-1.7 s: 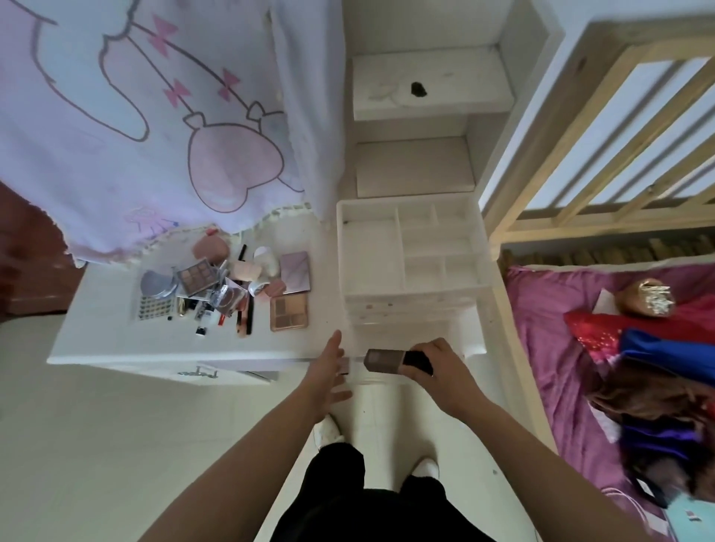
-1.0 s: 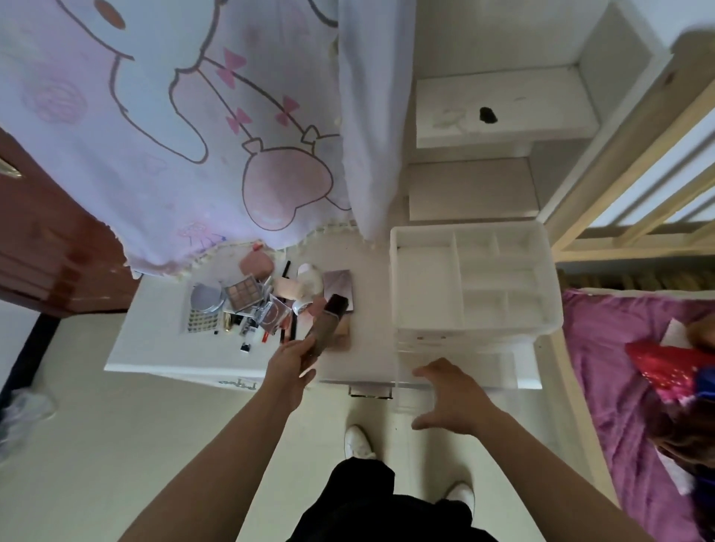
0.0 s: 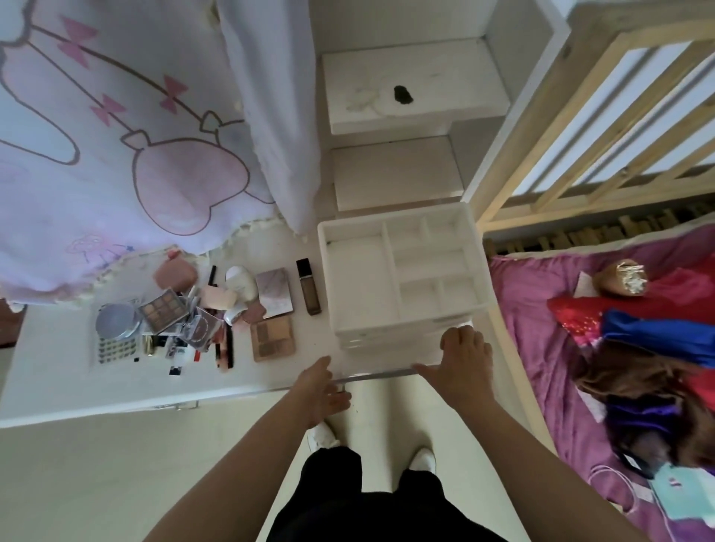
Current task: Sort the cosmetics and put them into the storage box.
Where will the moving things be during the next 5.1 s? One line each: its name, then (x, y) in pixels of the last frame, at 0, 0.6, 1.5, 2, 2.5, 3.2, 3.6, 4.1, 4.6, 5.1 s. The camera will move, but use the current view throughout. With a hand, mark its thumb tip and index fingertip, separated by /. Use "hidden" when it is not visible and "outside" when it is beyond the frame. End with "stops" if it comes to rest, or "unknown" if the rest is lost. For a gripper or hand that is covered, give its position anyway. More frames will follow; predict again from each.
white plastic storage box: (404, 276) (396, 269) (426, 268) (424, 280) stops
clear plastic drawer: (404, 344) (401, 325) (425, 322) (432, 317) hidden hidden hidden hidden hidden hidden
gold mascara tube: (149, 345) (149, 345) (149, 345) (149, 345) (149, 345) (149, 345) (127, 344) (120, 344) (114, 343) (114, 343)
square mirrored compact: hidden hidden hidden hidden hidden (186, 325) (187, 318) (177, 300) (161, 302) (142, 305)
round pale blue powder jar: (116, 322) (116, 322) (116, 322) (116, 322) (116, 322) (41, 325) (45, 328) stops
dark nine-pan eyeshadow palette: (163, 311) (163, 311) (163, 311) (163, 311) (164, 311) (110, 307) (98, 301) stops
clear-cased blush palette: (200, 327) (200, 327) (200, 327) (200, 327) (200, 327) (200, 327) (200, 327) (128, 300) (89, 334) (87, 334)
clear false eyelash tray: (116, 349) (116, 349) (116, 349) (116, 349) (116, 349) (95, 340) (90, 341) (84, 342) stops
peach cosmetic tube: (217, 297) (217, 297) (217, 297) (217, 297) (217, 297) (166, 284) (152, 274) (152, 274) (142, 262) (132, 275)
rounded white bottle: (240, 282) (240, 282) (240, 282) (240, 282) (240, 282) (240, 282) (231, 271) (235, 255) stops
left hand: (334, 359)/(338, 376) (314, 292)/(327, 308) (360, 284)/(373, 285) (269, 376)/(234, 349) (191, 325)/(182, 311) (103, 323)/(107, 307) (114, 316)/(105, 292) (145, 327)/(146, 297) (122, 362)/(108, 333) (135, 361)/(105, 333)
right hand: (415, 377)/(447, 359) (463, 295)/(447, 302) (501, 299)/(479, 303) (372, 376)/(372, 383) (270, 336)/(279, 310) (191, 306)/(205, 284) (211, 306)/(221, 287) (218, 324)/(218, 298) (174, 294)/(175, 280) (181, 320)/(160, 307)

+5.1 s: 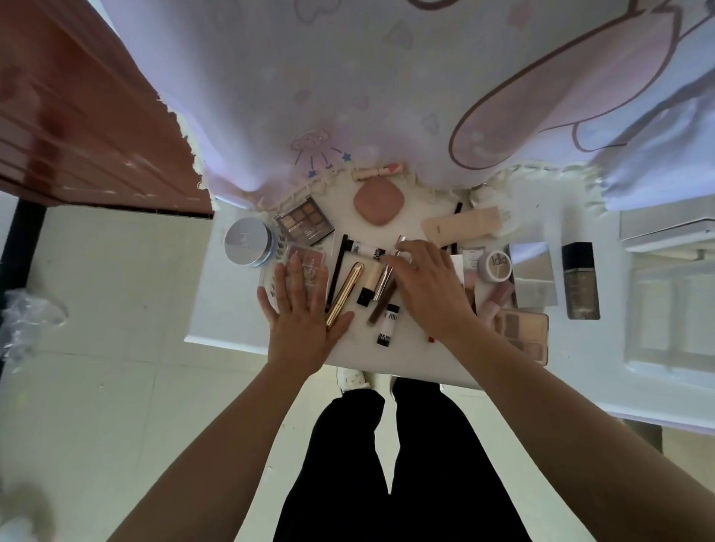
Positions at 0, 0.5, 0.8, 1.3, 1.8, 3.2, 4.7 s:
gold mascara tube: (344, 295) (349, 297) (355, 297) (376, 281) (392, 303) (417, 297) (417, 302)
small white tube with black cap: (388, 325) (404, 337) (430, 343) stops
brown lip gloss with silver cap: (383, 300) (396, 318) (409, 311) stops
left hand: (346, 312)/(314, 267) (346, 309)/(315, 265) (347, 309)/(314, 264) (351, 303)/(318, 263) (362, 272)/(355, 301) (405, 308)/(411, 299) (406, 312)/(412, 299)
right hand: (408, 278)/(389, 254) (370, 283)/(371, 275) (376, 288)/(374, 277) (405, 276)/(399, 279) (408, 274)/(393, 293) (426, 302)/(431, 283) (437, 283)/(428, 300)

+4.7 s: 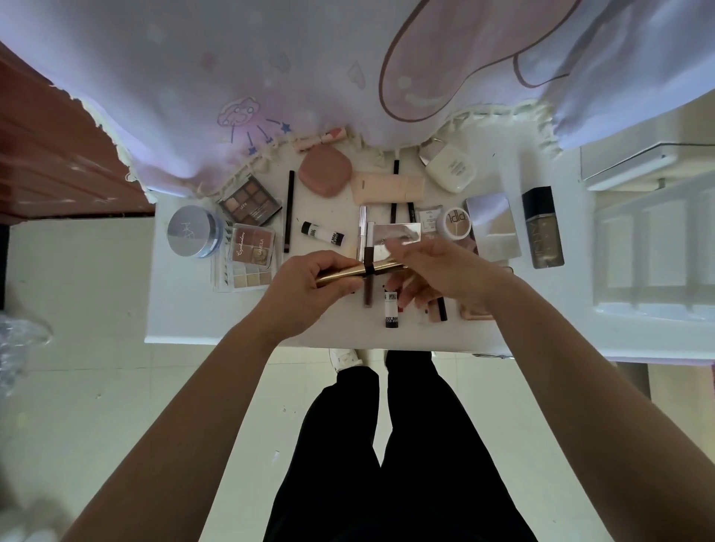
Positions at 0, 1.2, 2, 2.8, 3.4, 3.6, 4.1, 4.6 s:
foundation bottle with black cap: (543, 227) (543, 227) (524, 246) (530, 257) stops
gold mascara tube: (363, 270) (375, 266) (454, 212) (558, 193) (580, 197) stops
slim silver cosmetic tube: (362, 232) (362, 232) (362, 232) (362, 232) (362, 232) (362, 232) (362, 232) (347, 244)
small white tube with black cap: (322, 234) (322, 234) (322, 234) (322, 234) (322, 234) (322, 234) (301, 231) (296, 229)
left hand: (357, 282)/(361, 268) (370, 277)/(375, 263) (463, 230)/(464, 221) (581, 204)/(568, 207) (529, 186)/(511, 197) (427, 242)/(408, 211) (346, 277)/(339, 243) (338, 269)/(328, 251)
right hand: (382, 248)/(380, 267) (414, 266)/(411, 240) (516, 265)/(533, 242) (558, 281)/(552, 278) (554, 280)/(554, 273) (544, 250)/(553, 250) (429, 227)/(436, 210) (387, 231)/(389, 226)

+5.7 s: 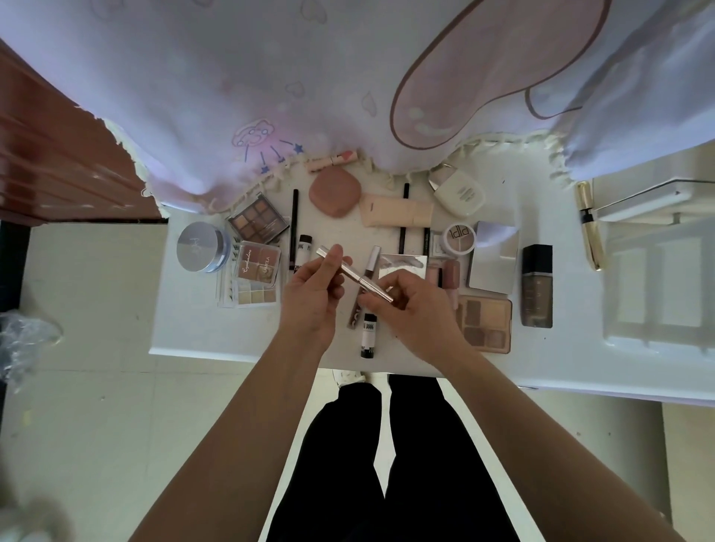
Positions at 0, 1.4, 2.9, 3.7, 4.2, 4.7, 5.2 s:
slim silver cosmetic tube: (354, 275) (353, 270) (579, 222) (563, 234) stops
square mirrored compact: (402, 272) (402, 272) (393, 275) (360, 271) (362, 270) (362, 270) (352, 257)
round pale blue powder jar: (202, 247) (202, 247) (202, 247) (202, 247) (204, 254) (191, 272) (194, 274)
red cosmetic pencil: (399, 321) (399, 321) hidden (397, 277) (392, 284) (384, 277) (388, 293)
left hand: (341, 250)/(343, 259) (336, 247)/(336, 254) (428, 293)/(426, 270) (390, 280)/(394, 269) (257, 266)/(219, 231) (245, 282)/(211, 253) (277, 277)/(235, 255)
right hand: (362, 294)/(374, 297) (393, 288)/(391, 286) (588, 250)/(583, 263) (535, 246)/(540, 233) (366, 319)/(376, 282) (324, 330)/(346, 281) (332, 309)/(340, 275)

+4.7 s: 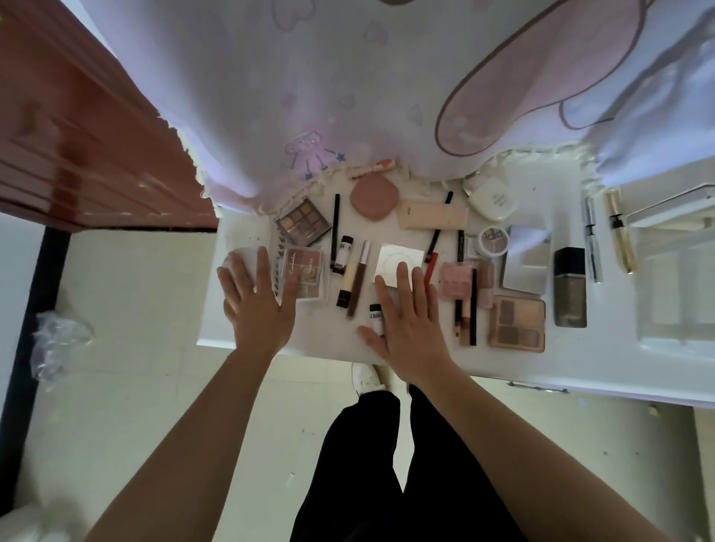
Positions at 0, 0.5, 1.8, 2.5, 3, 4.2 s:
square mirrored compact: (399, 266) (390, 257) (389, 287) (372, 268) (391, 285) (414, 287)
red cosmetic pencil: (430, 270) (454, 272) stops
left hand: (291, 278)/(260, 251) (321, 274)/(281, 254) (385, 277)/(387, 250) (369, 253)/(381, 266) (392, 281)/(401, 284) (398, 315)/(406, 265)
right hand: (363, 325)/(383, 280) (372, 305)/(378, 275) (396, 305)/(393, 268) (392, 285)/(386, 267) (410, 303)/(395, 285) (420, 330)/(420, 284)

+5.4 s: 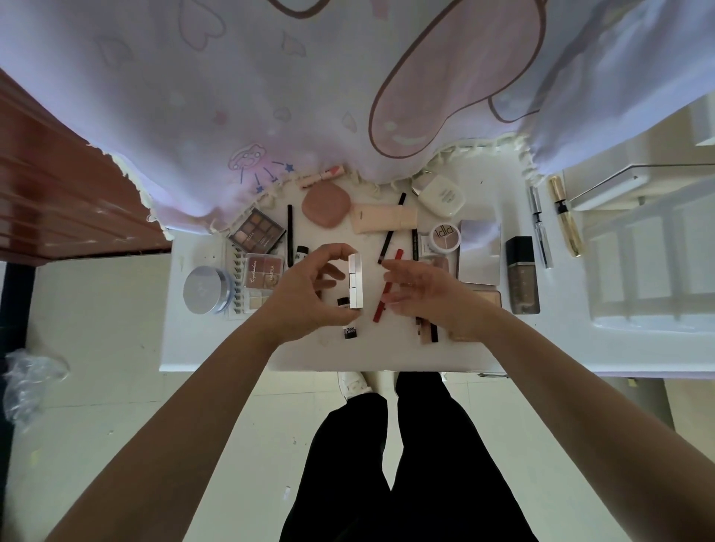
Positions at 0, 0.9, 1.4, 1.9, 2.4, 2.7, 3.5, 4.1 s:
square mirrored compact: (355, 280) (354, 281) (334, 278) (345, 282) (349, 291) (347, 287) (355, 298) (363, 299)
left hand: (363, 316)/(359, 258) (356, 297)/(351, 255) (316, 253)/(357, 262) (323, 254)/(366, 265) (350, 270)/(370, 276) (341, 258)/(364, 278) (359, 277)/(372, 290) (365, 282)/(380, 288)
right hand: (392, 311)/(381, 268) (379, 268)/(375, 263) (347, 302)/(346, 244) (343, 308)/(349, 255) (354, 314)/(350, 264) (354, 314)/(347, 259) (359, 326)/(351, 269) (360, 331)/(359, 281)

